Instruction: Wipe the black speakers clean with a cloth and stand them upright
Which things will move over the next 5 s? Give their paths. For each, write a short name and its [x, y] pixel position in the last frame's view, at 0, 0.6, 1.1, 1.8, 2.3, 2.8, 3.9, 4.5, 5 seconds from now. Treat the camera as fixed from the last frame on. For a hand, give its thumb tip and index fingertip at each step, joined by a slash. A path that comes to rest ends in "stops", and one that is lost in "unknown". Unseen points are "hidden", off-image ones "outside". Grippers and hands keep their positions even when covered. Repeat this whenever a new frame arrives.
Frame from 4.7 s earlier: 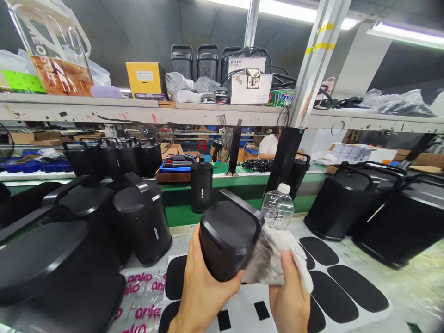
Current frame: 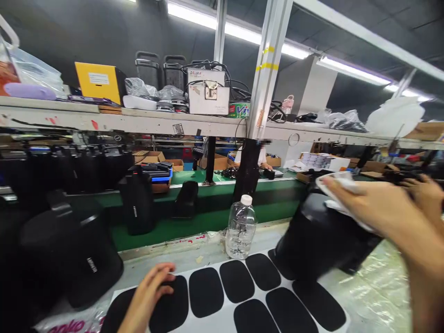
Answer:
white cleaning cloth: hidden [294, 256] [250, 262] [193, 269] [204, 331] [228, 284] [236, 264] [209, 272] outside
black speaker with handle: hidden [212, 306] outside [107, 332] outside [171, 277] [172, 290] [167, 288] [171, 280]
left hand: [171, 269]/[173, 269] [123, 325]/[160, 295] outside/[62, 283] outside/[30, 291] outside/[31, 314] [90, 290]/[113, 262] [118, 271]/[128, 261] [118, 269]/[131, 263] [121, 260]/[139, 272]

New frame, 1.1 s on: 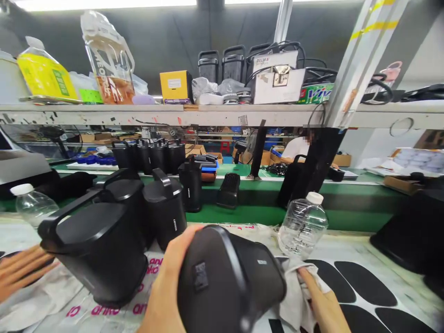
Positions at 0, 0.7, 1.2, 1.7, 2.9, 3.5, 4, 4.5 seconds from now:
white cleaning cloth: [331, 261] [260, 250] [267, 307] [289, 277] [299, 262] [275, 258] [210, 304] [215, 248]
black speaker with handle: [229, 277] [210, 269] [207, 284] [237, 251] [237, 264] [232, 261] [237, 255] [235, 255]
left hand: [227, 316]/[187, 227] [196, 286]/[162, 229] [174, 324]/[164, 243] [187, 240]/[191, 227] [194, 234]/[196, 230] [192, 233]/[198, 232] [194, 228]/[205, 240] [190, 235]/[204, 242]

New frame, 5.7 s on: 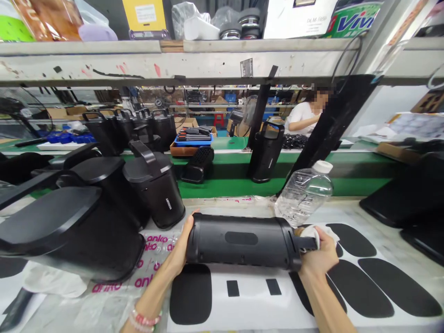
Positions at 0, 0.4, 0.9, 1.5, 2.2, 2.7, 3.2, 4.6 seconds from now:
white cleaning cloth: [321, 239] [267, 233] [296, 227] [303, 236] [263, 217] [286, 215] [260, 212] hidden
black speaker with handle: [244, 241] [231, 236] [236, 238] [241, 228] [236, 228] [238, 230] [240, 234] [260, 248]
left hand: [190, 213]/[198, 209] [191, 213]/[199, 211] [193, 214]/[198, 211] [187, 236]/[187, 203] [192, 212]/[199, 208] [193, 214]/[200, 211] [193, 221]/[196, 207] [208, 228]/[206, 209]
right hand: [312, 223]/[306, 230] [229, 237]/[226, 217] [288, 227]/[283, 217] [291, 214]/[281, 222] [239, 222]/[232, 220] [266, 217]/[264, 210] [251, 215]/[246, 216] unknown

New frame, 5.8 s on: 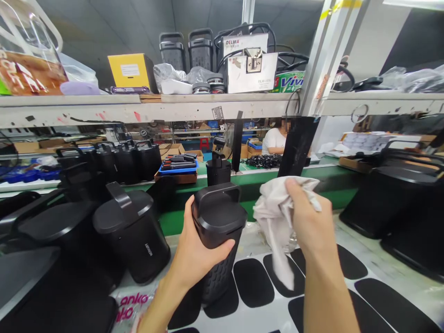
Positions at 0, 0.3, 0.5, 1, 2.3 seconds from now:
white cleaning cloth: [281, 215] [279, 207] [224, 223] [257, 215] [254, 198]
black speaker with handle: [219, 242] [217, 241] [214, 250] [223, 243] [240, 263]
left hand: [228, 239]/[194, 195] [227, 238]/[193, 196] [227, 238]/[192, 196] [234, 251]/[195, 202] [230, 275]/[224, 210]
right hand: [290, 178]/[297, 207] [276, 184]/[281, 212] [221, 237]/[201, 221] [252, 200]/[263, 223] [246, 196]/[249, 214]

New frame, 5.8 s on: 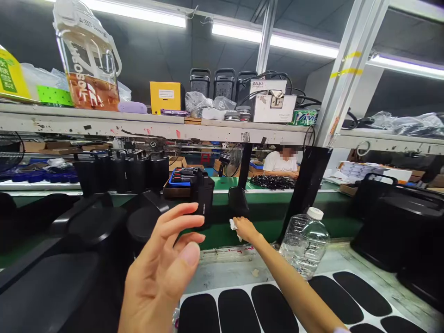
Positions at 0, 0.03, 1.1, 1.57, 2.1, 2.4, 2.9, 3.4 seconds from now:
white cleaning cloth: [235, 228] [237, 226] outside [421, 274] [331, 318] [314, 283] [297, 287] [311, 321]
black speaker with handle: [427, 259] [427, 259] outside outside [285, 292] [283, 290] [249, 269] [254, 268]
right hand: [228, 218]/[230, 215] [228, 219]/[229, 216] outside unknown

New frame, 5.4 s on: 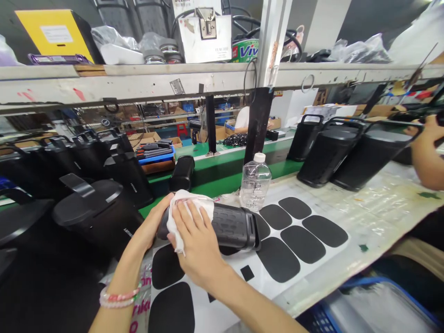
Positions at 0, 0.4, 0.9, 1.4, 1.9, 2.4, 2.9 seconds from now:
white cleaning cloth: [189, 215] [253, 239] [298, 239] [291, 232] [286, 226] [209, 218] [294, 255]
black speaker with handle: [212, 226] [207, 223] [208, 226] [223, 219] [218, 230] [229, 236] [226, 238]
left hand: [173, 193]/[182, 196] [172, 192]/[179, 194] [168, 197]/[177, 191] [165, 199]/[180, 188] [181, 195]/[187, 195] [183, 195]/[189, 189] [183, 199]/[189, 187]
right hand: [176, 233]/[174, 207] [256, 267]/[250, 244] [297, 224]/[294, 232] unknown

